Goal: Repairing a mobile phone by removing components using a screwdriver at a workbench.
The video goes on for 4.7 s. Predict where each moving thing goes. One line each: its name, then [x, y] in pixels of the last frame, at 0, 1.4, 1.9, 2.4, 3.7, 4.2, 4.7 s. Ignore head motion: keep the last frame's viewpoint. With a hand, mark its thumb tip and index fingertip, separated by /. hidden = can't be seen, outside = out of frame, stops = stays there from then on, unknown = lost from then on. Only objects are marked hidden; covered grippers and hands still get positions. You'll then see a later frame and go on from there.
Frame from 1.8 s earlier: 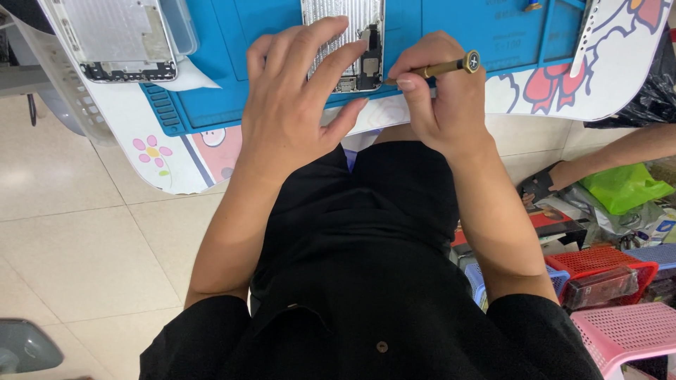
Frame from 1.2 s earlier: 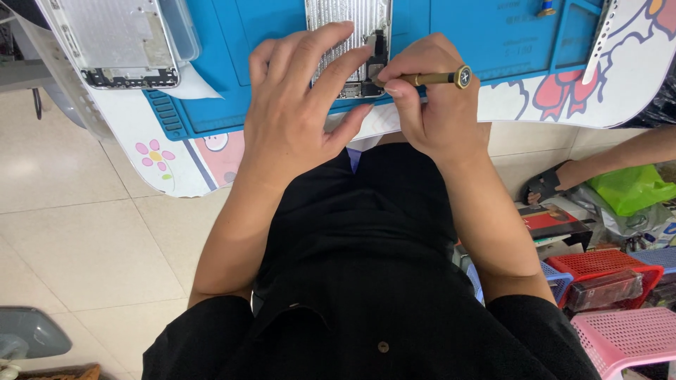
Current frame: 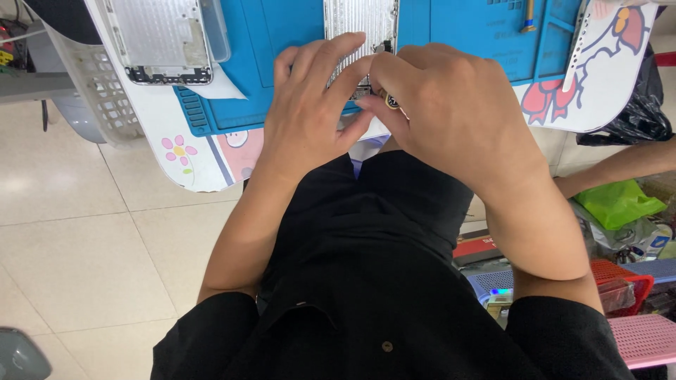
gold precision screwdriver: [389, 99] hidden [386, 89] [388, 80] [451, 80] [445, 83] [444, 83]
right hand: [366, 102]/[381, 76] [374, 111]/[379, 74] [368, 99]/[386, 72] [382, 93]/[389, 68] [442, 71]/[452, 78] [432, 79]/[445, 82] [431, 78]/[444, 83]

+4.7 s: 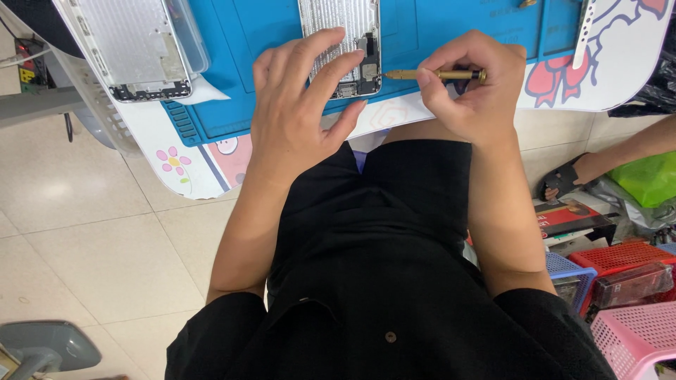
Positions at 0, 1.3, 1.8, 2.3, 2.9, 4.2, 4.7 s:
gold precision screwdriver: [437, 75] [429, 71] [426, 75] [401, 86] [383, 95] [472, 91] [472, 78]
left hand: [363, 105]/[358, 57] [362, 106]/[357, 60] [359, 110]/[354, 64] [349, 111]/[349, 63] [356, 107]/[355, 59] stops
right hand: [423, 71]/[438, 74] [421, 68]/[421, 65] [411, 74]/[415, 71] [403, 90]/[412, 89] [387, 104]/[379, 89] [453, 97]/[459, 89] [459, 73]/[472, 69]

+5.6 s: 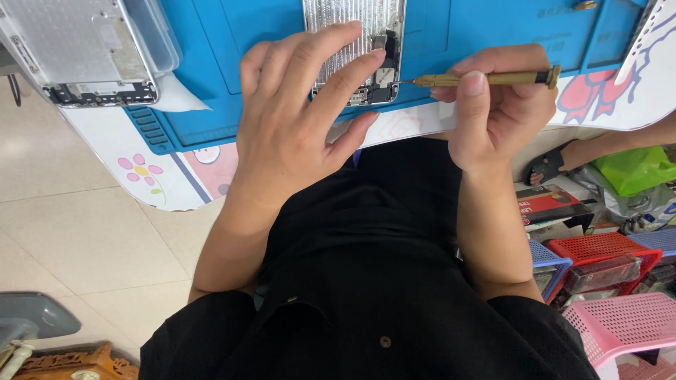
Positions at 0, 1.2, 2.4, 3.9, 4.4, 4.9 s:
gold precision screwdriver: [486, 79] [470, 58] [549, 31] [523, 72] [452, 90] [443, 91]
left hand: [371, 118]/[377, 59] [369, 124]/[373, 67] [363, 126]/[366, 71] [381, 114]/[361, 48] [368, 126]/[355, 60] [361, 125]/[350, 68]
right hand: [478, 75]/[480, 63] [451, 52]/[438, 43] [503, 24]/[505, 35] [584, 86]/[513, 53] [459, 107]/[433, 74] [445, 101]/[422, 74]

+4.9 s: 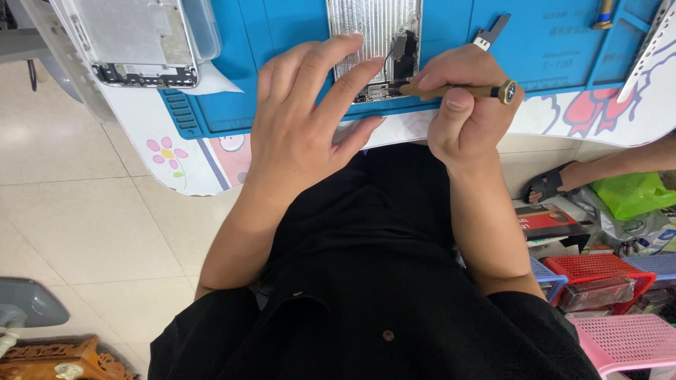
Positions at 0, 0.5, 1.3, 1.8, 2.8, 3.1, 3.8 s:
gold precision screwdriver: [454, 91] [453, 91] [436, 112] hidden hidden hidden hidden
left hand: [375, 121]/[371, 65] [374, 123]/[372, 70] [374, 127]/[370, 77] [366, 127]/[361, 82] [364, 127]/[360, 80] [369, 126]/[364, 76] [370, 126]/[365, 74]
right hand: [457, 98]/[434, 77] [455, 95]/[435, 76] [392, 113]/[411, 102] [391, 113]/[409, 108] [381, 127]/[389, 77] [379, 131]/[381, 72] [389, 119]/[384, 66]

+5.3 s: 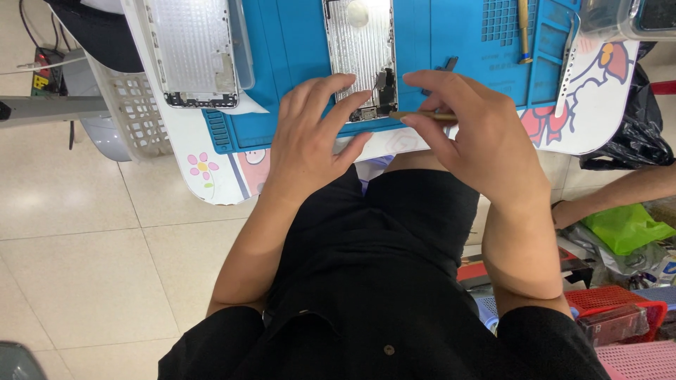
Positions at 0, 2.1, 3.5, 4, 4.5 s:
gold precision screwdriver: [433, 116] [472, 124] [438, 107] [431, 117] [430, 126]
left hand: [369, 136]/[366, 94] [400, 30]/outside [376, 126]/[368, 79] [375, 128]/[368, 81] [373, 130]/[366, 82]
right hand: [409, 119]/[413, 81] [479, 118]/[467, 115] [425, 105]/[425, 104] [412, 113]/[418, 110] [403, 128]/[411, 115]

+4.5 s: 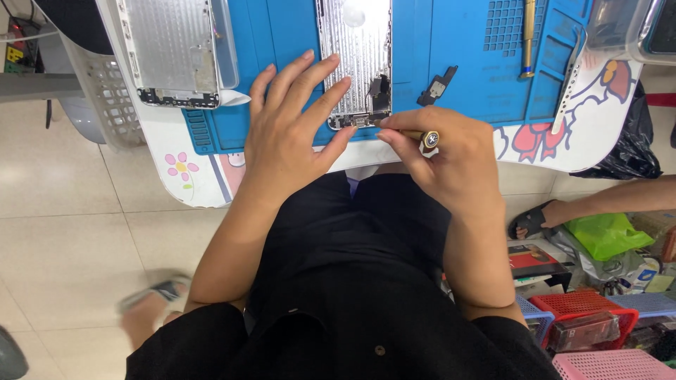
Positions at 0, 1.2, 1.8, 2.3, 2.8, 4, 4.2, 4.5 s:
gold precision screwdriver: [407, 133] [387, 126] [445, 120] [481, 89] [471, 86] [485, 86] [482, 87] [486, 81]
left hand: [354, 132]/[347, 84] [350, 135]/[344, 86] [350, 130]/[344, 82] [349, 130]/[345, 84] [359, 132]/[351, 81] [429, 114]/[418, 56] [420, 115]/[412, 56] [372, 149]/[364, 81]
right hand: [381, 133]/[388, 121] [375, 134]/[385, 116] [433, 117]/[440, 111] [474, 82]/[478, 84] [466, 71]/[472, 74] [483, 71]/[489, 76] [477, 74]/[485, 77] [486, 77]/[486, 74]

